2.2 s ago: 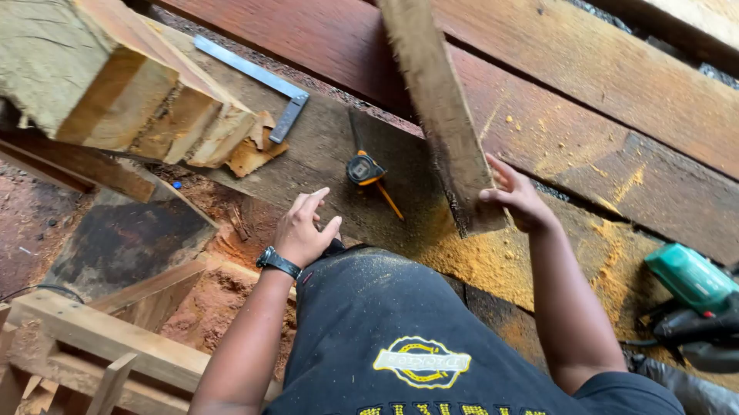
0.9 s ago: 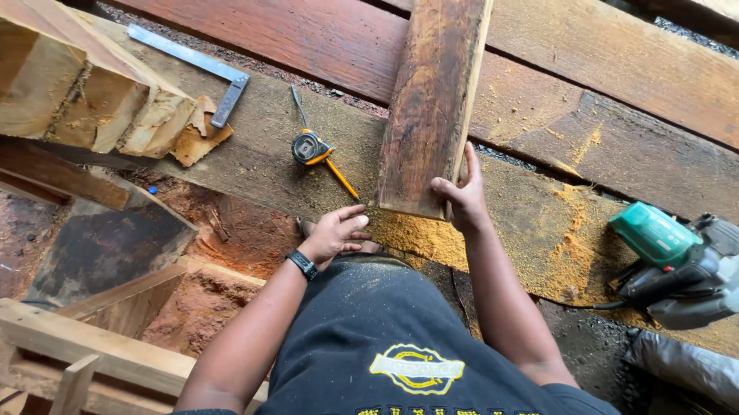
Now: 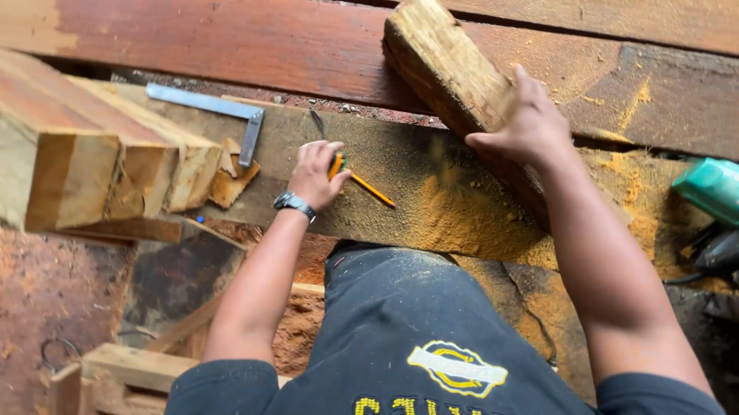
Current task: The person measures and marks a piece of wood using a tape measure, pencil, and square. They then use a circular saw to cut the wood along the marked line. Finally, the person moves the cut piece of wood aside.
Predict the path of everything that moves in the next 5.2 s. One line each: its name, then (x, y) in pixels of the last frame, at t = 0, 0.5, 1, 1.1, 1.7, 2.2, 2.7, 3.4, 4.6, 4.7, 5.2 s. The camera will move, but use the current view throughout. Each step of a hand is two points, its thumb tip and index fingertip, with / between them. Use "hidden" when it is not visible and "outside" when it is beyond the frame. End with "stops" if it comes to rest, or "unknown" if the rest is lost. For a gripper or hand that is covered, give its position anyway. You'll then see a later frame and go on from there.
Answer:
rough wooden block: (476, 101) (493, 112) (469, 156) (472, 153) (485, 147) (465, 136) (455, 141) (460, 137) (459, 111) stops
orange and teal tape measure: (335, 165) (263, 180) (307, 177) (308, 169) (324, 134) (311, 159) (303, 159) (307, 155) (285, 179) (296, 189) (285, 190)
yellow pencil: (371, 190) (371, 190) (371, 190) (371, 190) (371, 190) (371, 190) (371, 190) (371, 190) (371, 190) (356, 184) (384, 178)
left hand: (351, 172)/(342, 146) (270, 170)/(267, 148) (319, 180)/(313, 139) (322, 174)/(313, 130) (346, 131)/(332, 121) (321, 159)/(335, 124) (311, 161)/(322, 128) (319, 160)/(328, 124) (302, 190)/(284, 153) (307, 199)/(299, 165) (269, 149)/(251, 122)
right hand: (465, 142)/(519, 65) (466, 153)/(482, 85) (451, 186)/(444, 159) (435, 188)/(461, 164) (674, 136)/(657, 181) (617, 214)/(587, 220) (613, 220)/(587, 222) (610, 213)/(586, 216) (379, 208)/(385, 197) (364, 207)/(372, 196) (382, 189)/(385, 187)

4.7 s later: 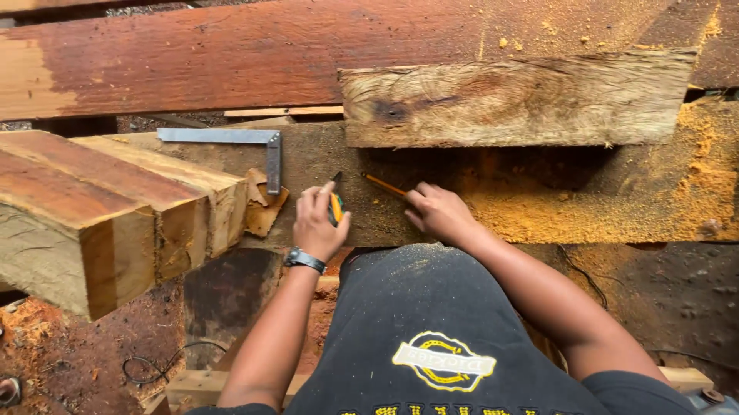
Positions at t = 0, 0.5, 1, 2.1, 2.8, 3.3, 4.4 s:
orange and teal tape measure: (334, 209) (324, 215) (322, 217) (385, 214) (393, 226) (396, 228) (305, 151)
yellow pencil: (393, 189) (421, 178) (340, 240) (420, 179) (405, 201) (427, 182) (733, 117)
metal try square: (237, 136) (237, 136) (235, 139) (257, 145) stops
left hand: (347, 217)/(332, 183) (299, 176)/(275, 152) (282, 170)/(263, 140) (407, 215)/(407, 172) (407, 233)/(416, 209) (410, 230)/(409, 219) (331, 151)/(309, 144)
right hand: (408, 215)/(413, 202) (425, 194)/(426, 191) (352, 238)/(324, 207) (400, 209)/(397, 204) (405, 231)/(409, 226) (427, 214)/(431, 216) (696, 123)/(703, 130)

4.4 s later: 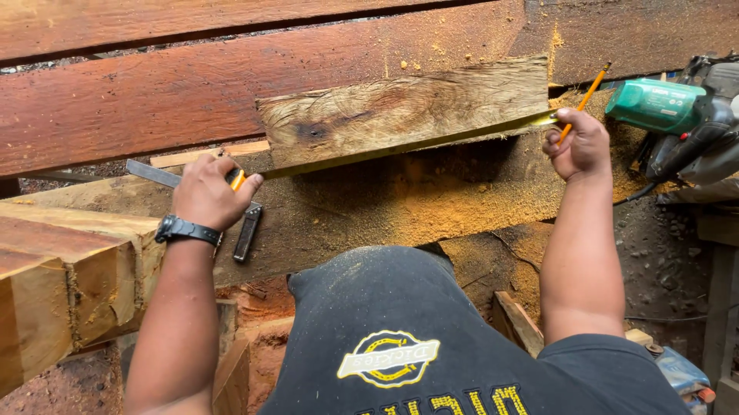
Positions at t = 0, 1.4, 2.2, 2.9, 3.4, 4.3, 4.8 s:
orange and teal tape measure: (233, 179) (243, 159) (251, 157) (263, 157) stops
yellow pencil: (583, 104) (482, 150) (461, 151) (431, 166) (422, 168) (433, 158) (499, 109)
left hand: (259, 176)/(238, 173) (262, 161)/(245, 154) (270, 160)/(252, 153) (280, 158)/(267, 149) stops
right hand: (559, 112)/(565, 116) (451, 143)/(446, 133) (433, 144)/(432, 142) (402, 159)/(402, 157) (396, 157)/(399, 156) (406, 148)/(405, 145) (503, 86)/(448, 105)

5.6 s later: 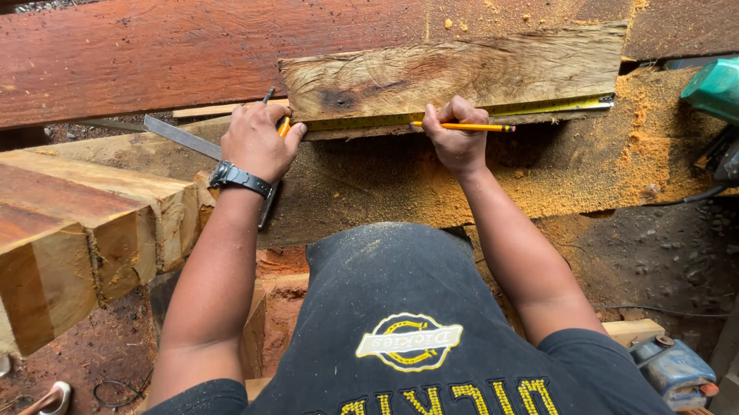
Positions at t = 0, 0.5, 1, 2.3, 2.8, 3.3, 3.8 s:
orange and teal tape measure: (283, 127) (282, 126) (306, 194) (309, 224) stops
yellow pencil: (463, 127) (463, 129) (572, 233) (559, 217) (526, 194) (494, 137) (440, 94)
metal try square: (204, 148) (204, 148) (204, 148) (260, 145) (398, 97) (398, 88) (397, 87)
left hand: (301, 129)/(289, 117) (301, 127)/(290, 117) (323, 193)/(310, 168) (295, 175)/(262, 134) (355, 157)/(402, 143) (383, 161)/(403, 133) (365, 161)/(403, 134)
right hand: (431, 106)/(442, 124) (432, 109)/(441, 128) (524, 198)/(537, 230) (526, 186)/(525, 210) (493, 178)/(494, 174) (484, 130)/(488, 127) (434, 96)/(428, 79)

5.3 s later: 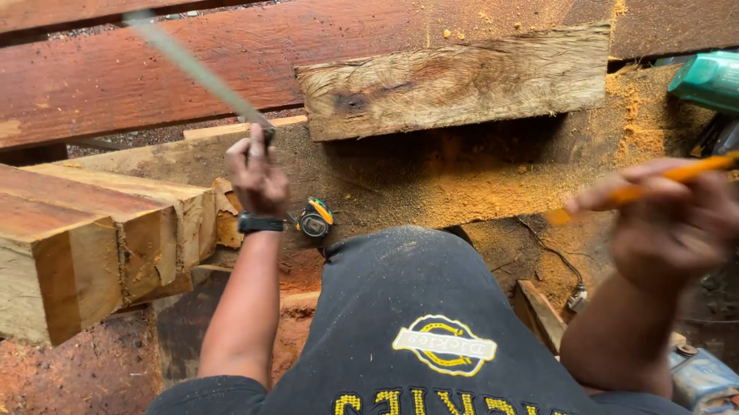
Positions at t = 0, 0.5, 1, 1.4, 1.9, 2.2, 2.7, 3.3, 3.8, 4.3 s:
rough wooden block: (457, 84) (457, 84) (457, 84) (457, 84) (460, 82) (464, 111) (466, 130) (500, 112) (494, 114) (494, 114)
yellow pencil: (652, 184) (705, 175) outside (336, 151) (263, 175) (264, 184) (270, 197) (270, 197) (274, 203) (475, 228)
metal try square: (225, 92) (228, 105) (236, 111) (236, 111) (236, 111) (236, 111) (233, 117) (221, 107) (158, 82) (438, 100)
left hand: (270, 149)/(259, 126) (294, 123)/(275, 97) (479, 141)/(483, 39) (355, 162)/(361, 162) (271, 194)/(249, 176) (315, 174)/(303, 157) (251, 196)/(241, 171) (246, 166)/(234, 156) (139, 142)/(139, 142) (409, 48)/(411, 58)

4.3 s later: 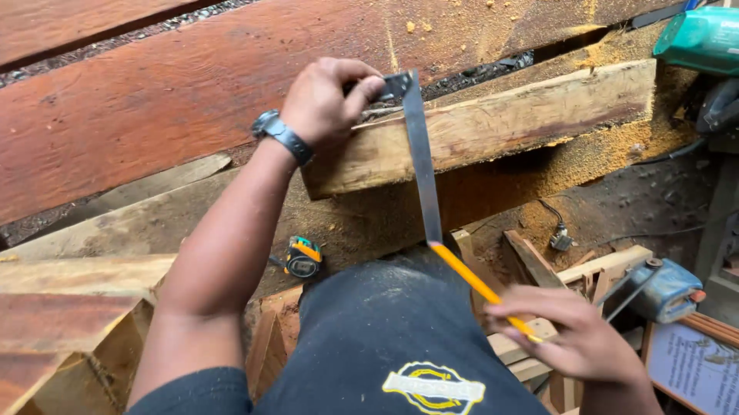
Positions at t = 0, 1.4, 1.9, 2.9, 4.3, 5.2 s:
rough wooden block: (485, 129) (494, 96) (495, 100) (490, 130) (465, 115) (465, 115)
yellow pencil: (483, 290) (471, 160) (468, 159) (516, 266) (480, 182) (592, 127)
metal try square: (419, 144) (424, 61) (426, 80) (499, 207) (416, 169) (374, 165)
left hand: (375, 86)/(379, 93) (396, 93)/(402, 82) (396, 95)/(400, 89) (356, 221)/(365, 122) (410, 177)/(381, 139) (390, 237)/(412, 202)
right hand: (504, 332)/(487, 311) (470, 144)/(466, 138) (465, 146)/(462, 137) (494, 263)/(487, 271) (502, 195)/(477, 181) (611, 147)/(610, 140)

